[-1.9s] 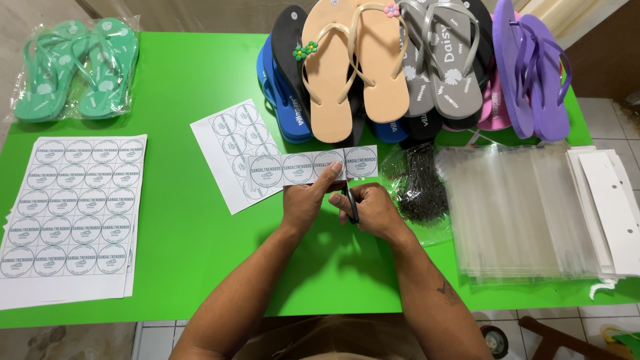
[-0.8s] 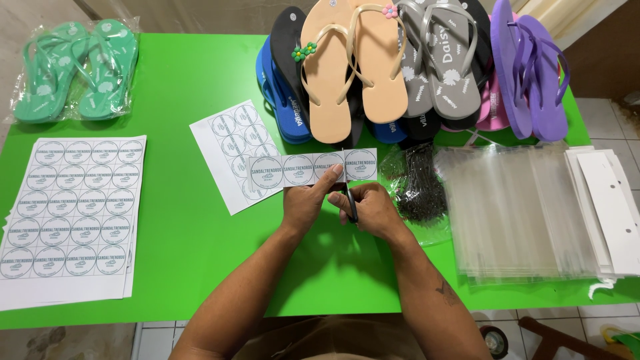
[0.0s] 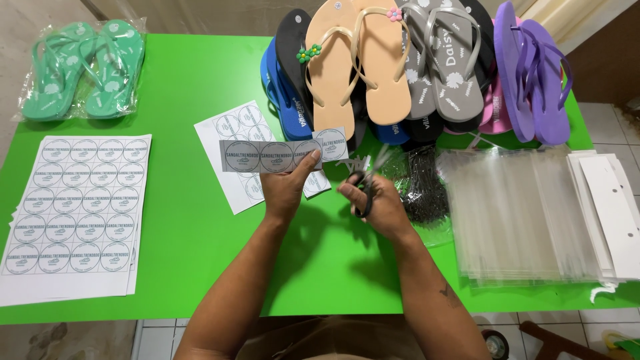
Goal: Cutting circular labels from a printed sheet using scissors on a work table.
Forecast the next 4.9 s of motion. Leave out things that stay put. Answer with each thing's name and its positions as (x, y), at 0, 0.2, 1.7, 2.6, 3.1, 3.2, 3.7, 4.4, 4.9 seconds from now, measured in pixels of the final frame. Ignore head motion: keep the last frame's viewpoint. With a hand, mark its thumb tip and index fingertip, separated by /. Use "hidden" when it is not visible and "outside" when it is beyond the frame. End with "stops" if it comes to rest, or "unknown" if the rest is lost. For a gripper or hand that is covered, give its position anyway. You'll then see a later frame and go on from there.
black-handled scissors: (367, 186) (390, 172) (356, 176) (362, 176) (363, 176) (364, 175) (365, 178) (390, 167) (396, 167)
strip of printed round labels: (270, 156) (276, 157) (276, 146) (280, 149) (279, 148) (274, 146) (303, 160) (322, 151) (329, 149)
single square-cut label: (331, 144) (338, 151) (316, 181) stops
left hand: (322, 154)/(306, 141) (327, 157)/(315, 147) (308, 167)/(301, 163) (302, 166)/(295, 157) (307, 160)/(299, 164) (307, 148)/(298, 164) (345, 166)/(334, 178) (321, 154)/(314, 159) (317, 149)/(317, 159)
right hand: (338, 187)/(347, 191) (358, 169)/(376, 154) (328, 176)/(347, 167) (337, 173)/(356, 167) (338, 173)/(357, 166) (339, 172)/(358, 165) (339, 180)/(357, 166) (365, 162)/(385, 155) (371, 159)/(390, 154)

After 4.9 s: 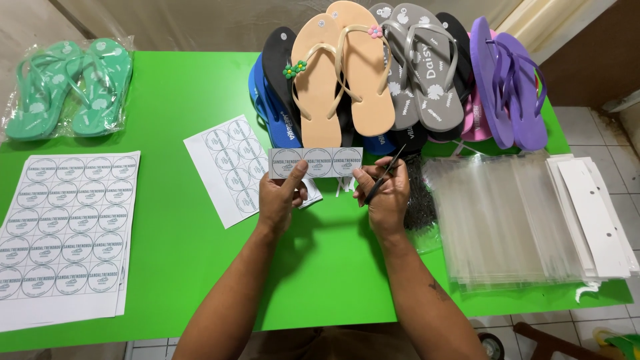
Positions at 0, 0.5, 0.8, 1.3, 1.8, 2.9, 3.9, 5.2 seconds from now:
black-handled scissors: (383, 177) (382, 178) (364, 184) (331, 206) (335, 206) stops
strip of printed round labels: (317, 162) (314, 165) (298, 158) (294, 157) (313, 166) (317, 169) (313, 167) (312, 166)
left hand: (305, 162)/(305, 171) (328, 166)/(325, 181) (310, 166)/(311, 175) (308, 164)/(303, 161) (328, 174)/(326, 175) stops
right hand: (358, 170)/(377, 164) (357, 172)/(377, 165) (345, 180)/(345, 176) (318, 211)/(318, 222) (319, 212)/(321, 221) (322, 205)/(326, 222) (319, 205)/(327, 227) (317, 206)/(330, 228)

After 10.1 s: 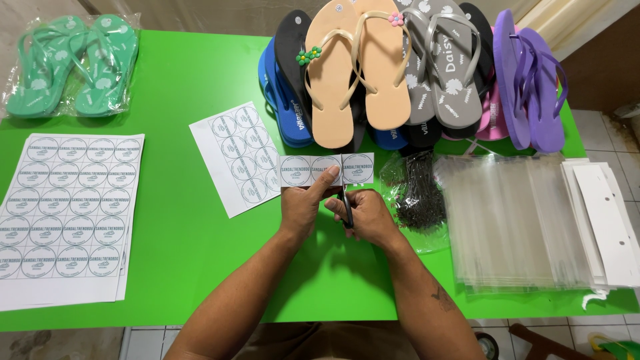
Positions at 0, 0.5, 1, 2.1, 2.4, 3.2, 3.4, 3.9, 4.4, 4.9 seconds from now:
black-handled scissors: (345, 197) (346, 197) (344, 197) (381, 179) (396, 176) (403, 176) (403, 175) (402, 175) (401, 175) (395, 176)
strip of printed round labels: (326, 169) (327, 170) (322, 171) (355, 170) (370, 156) (376, 155) (376, 156) (373, 156) (373, 157) (368, 158)
single square-cut label: hidden hidden hidden hidden (315, 178) (322, 166) (317, 169) (314, 180) stops
left hand: (340, 167)/(333, 164) (344, 171)/(334, 161) (345, 172)/(335, 164) (337, 189)/(335, 188) (326, 205)/(308, 177) (315, 161)/(309, 148) (311, 158)/(310, 155) (313, 159)/(313, 159) (325, 199)/(313, 156) (338, 185)/(321, 154)
right hand: (325, 199)/(338, 220) (325, 198)/(337, 219) (324, 200)/(337, 220) (346, 179)/(372, 162) (368, 168)/(393, 159) (374, 167)/(398, 159) (375, 166)/(399, 159) (373, 166)/(396, 160) (372, 166)/(395, 158) (368, 167)/(390, 159)

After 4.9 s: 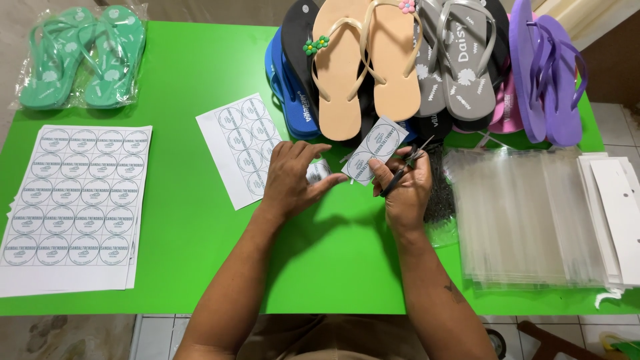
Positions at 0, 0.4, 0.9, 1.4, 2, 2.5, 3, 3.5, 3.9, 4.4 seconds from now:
black-handled scissors: (403, 169) (362, 185) (411, 167) (399, 168) (347, 197) stops
strip of printed round labels: (375, 151) (336, 184) (347, 165) (339, 154) (336, 149) (345, 157) stops
left hand: (344, 178)/(327, 146) (343, 175)/(339, 170) (337, 164)/(329, 165) (336, 158)/(330, 159) (335, 152)/(330, 148) (345, 160)/(340, 154) stops
right hand: (375, 160)/(398, 152) (335, 197)/(351, 172) (379, 159)/(401, 150) (364, 166)/(379, 154) (331, 206)/(334, 214) (333, 199)/(340, 211) (333, 197)/(338, 209) (333, 199)/(339, 212) stops

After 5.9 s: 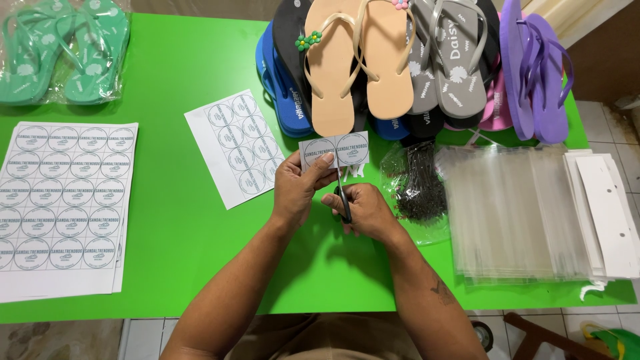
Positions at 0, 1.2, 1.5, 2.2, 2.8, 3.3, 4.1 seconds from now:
strip of printed round labels: (334, 150) (334, 156) (333, 155) (331, 157) (335, 159) stops

